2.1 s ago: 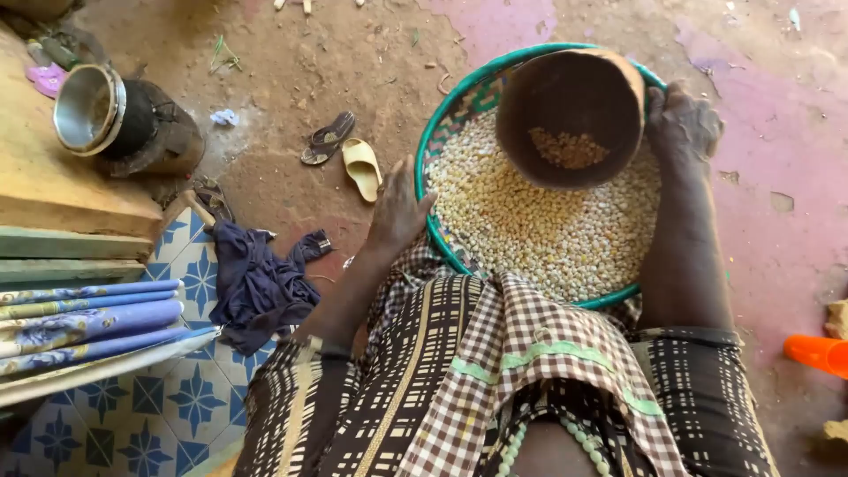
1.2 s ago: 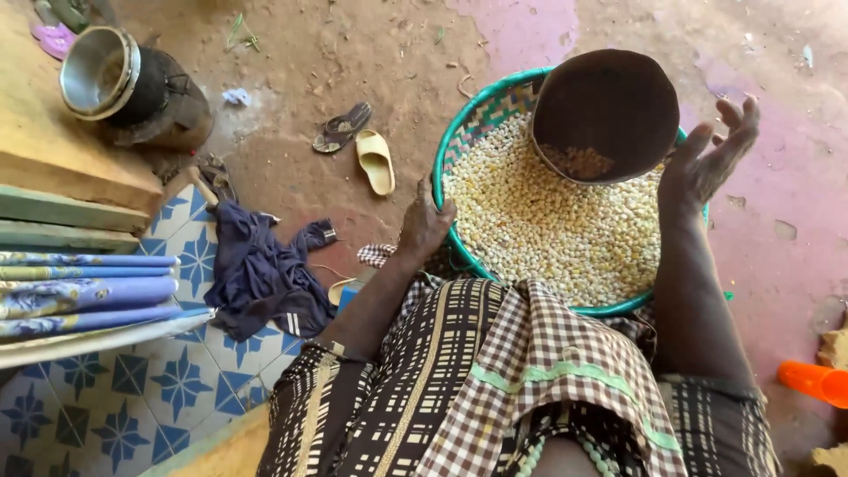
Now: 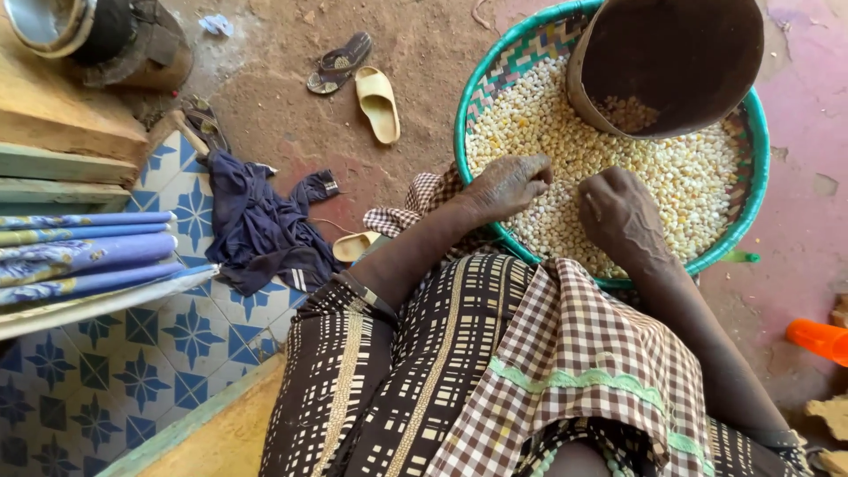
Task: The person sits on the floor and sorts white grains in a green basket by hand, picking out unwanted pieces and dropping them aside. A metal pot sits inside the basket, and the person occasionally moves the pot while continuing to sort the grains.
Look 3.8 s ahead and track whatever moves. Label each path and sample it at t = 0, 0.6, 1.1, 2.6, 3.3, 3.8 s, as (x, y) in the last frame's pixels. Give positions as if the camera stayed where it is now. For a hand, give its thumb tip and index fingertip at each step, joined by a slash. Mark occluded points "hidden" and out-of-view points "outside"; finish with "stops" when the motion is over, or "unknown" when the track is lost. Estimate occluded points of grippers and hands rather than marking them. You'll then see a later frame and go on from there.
left hand: (545, 188)/(546, 183) (534, 229)/(532, 220) (586, 175)/(584, 178) (547, 161)/(546, 166) (567, 161)/(566, 166) (555, 164)/(557, 166)
right hand: (582, 198)/(584, 195) (551, 225)/(554, 218) (604, 179)/(607, 180) (640, 190)/(634, 185) (587, 168)/(588, 165) (593, 175)/(584, 168)

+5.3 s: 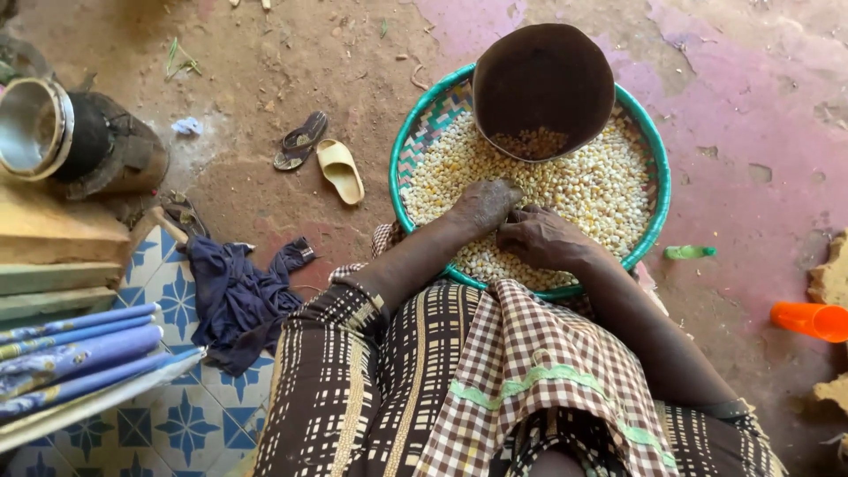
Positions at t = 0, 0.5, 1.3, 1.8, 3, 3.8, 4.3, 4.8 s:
brown metal pot: (542, 93) (542, 93) (542, 93) (542, 93) (506, 92) stops
left hand: (515, 202)/(512, 205) (495, 207)/(497, 210) (508, 208)/(513, 220) (505, 211)/(513, 208) (518, 227)/(515, 235) (503, 202)/(506, 206) (500, 199)/(504, 203) (519, 202)/(514, 202)
right hand: (507, 252)/(498, 244) (530, 282)/(538, 269) (553, 206)/(561, 212) (525, 210)/(535, 209) (563, 114)/(555, 114) (569, 181)/(568, 174) (535, 212)/(531, 208) (571, 186)/(573, 181)

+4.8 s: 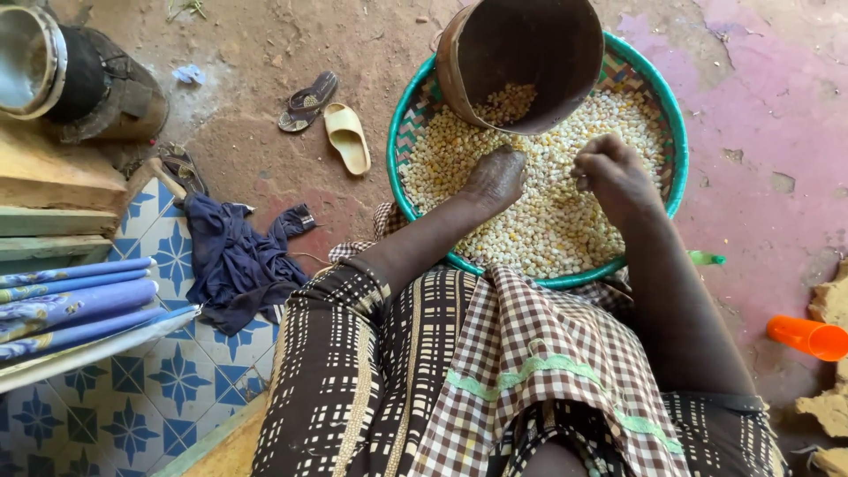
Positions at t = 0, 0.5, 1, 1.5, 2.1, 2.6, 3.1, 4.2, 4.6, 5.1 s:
left hand: (523, 174)/(518, 175) (525, 174)/(517, 178) (524, 161)/(525, 165) (515, 221)/(513, 221) (524, 197)/(530, 200) (498, 168)/(508, 182) (464, 149)/(481, 167) (482, 158)/(494, 175) stops
right hand: (580, 160)/(583, 155) (562, 211)/(558, 207) (546, 222)/(551, 217) (612, 161)/(613, 155) (597, 156)/(576, 160) (588, 175)/(618, 165) (488, 252)/(467, 223) (584, 152)/(580, 148) (569, 161)/(562, 157) (552, 167)/(546, 159)

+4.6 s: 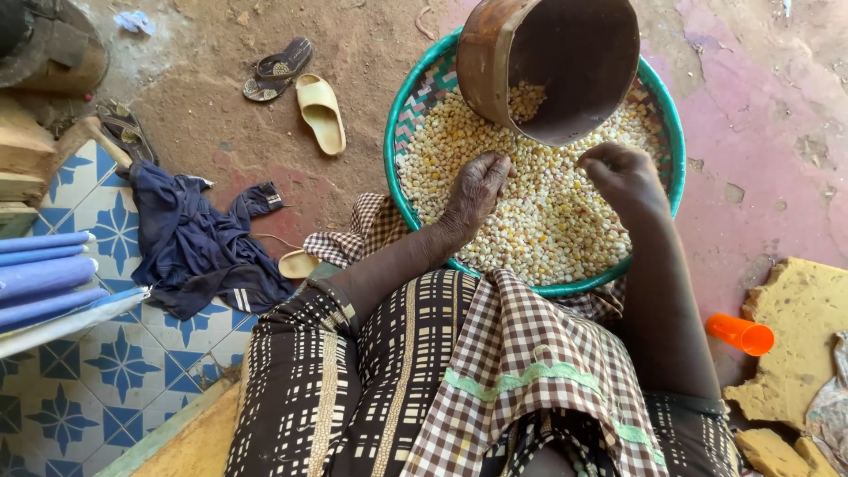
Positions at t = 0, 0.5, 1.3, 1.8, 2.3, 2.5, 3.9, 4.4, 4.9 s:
left hand: (504, 158)/(514, 175) (505, 157)/(513, 174) (508, 158)/(516, 175) (507, 157)/(518, 172) (529, 188)/(529, 184) (525, 181)/(526, 181) (519, 159)/(526, 176) (519, 159)/(525, 176) (511, 158)/(519, 175)
right hand: (589, 168)/(581, 162) (566, 171)/(561, 162) (551, 177)/(549, 163) (555, 177)/(555, 167) (609, 144)/(588, 150) (570, 176)/(561, 177) (587, 189)/(563, 153) unknown

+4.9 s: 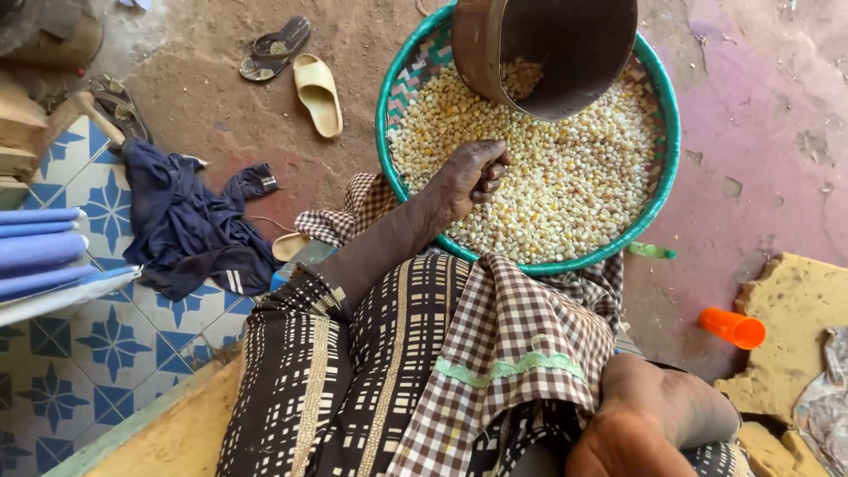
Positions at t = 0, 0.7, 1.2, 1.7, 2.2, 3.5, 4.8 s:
left hand: (500, 142)/(507, 159) (483, 131)/(492, 139) (480, 125)/(492, 133) stops
right hand: (596, 454)/(628, 446) (554, 221)/(550, 213) (552, 210)/(551, 199) (493, 210)/(482, 200) (506, 205)/(501, 194) (529, 178)/(520, 176) (497, 221)/(495, 210)

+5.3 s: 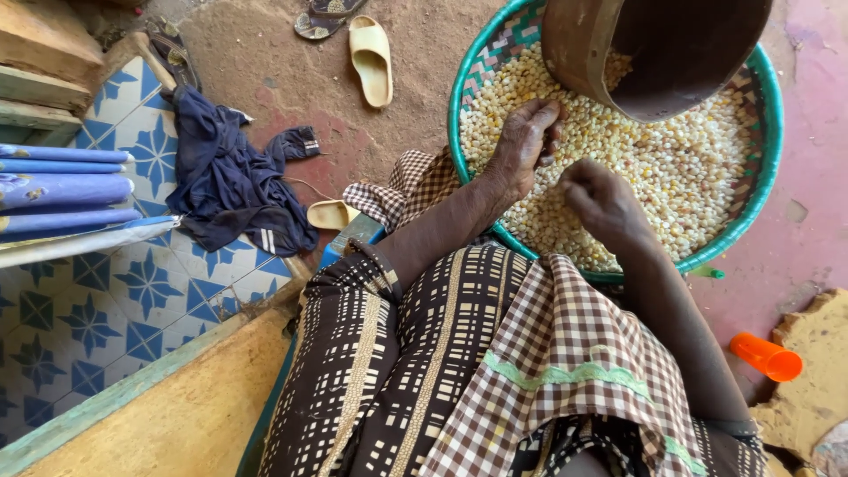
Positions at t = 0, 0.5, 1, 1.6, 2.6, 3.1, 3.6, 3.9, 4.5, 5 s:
left hand: (551, 103)/(564, 115) (550, 105)/(561, 117) (549, 105)/(559, 117) (551, 107)/(560, 118) (582, 127)/(598, 168) (567, 119)/(573, 145) stops
right hand: (563, 192)/(560, 187) (584, 223)/(582, 206) (576, 227)/(570, 217) (565, 221)/(561, 209) (636, 197)/(607, 154) (578, 217)/(575, 208) (583, 218)/(579, 206) (638, 185)/(633, 158) (585, 191)/(575, 175) (614, 179)/(604, 168)

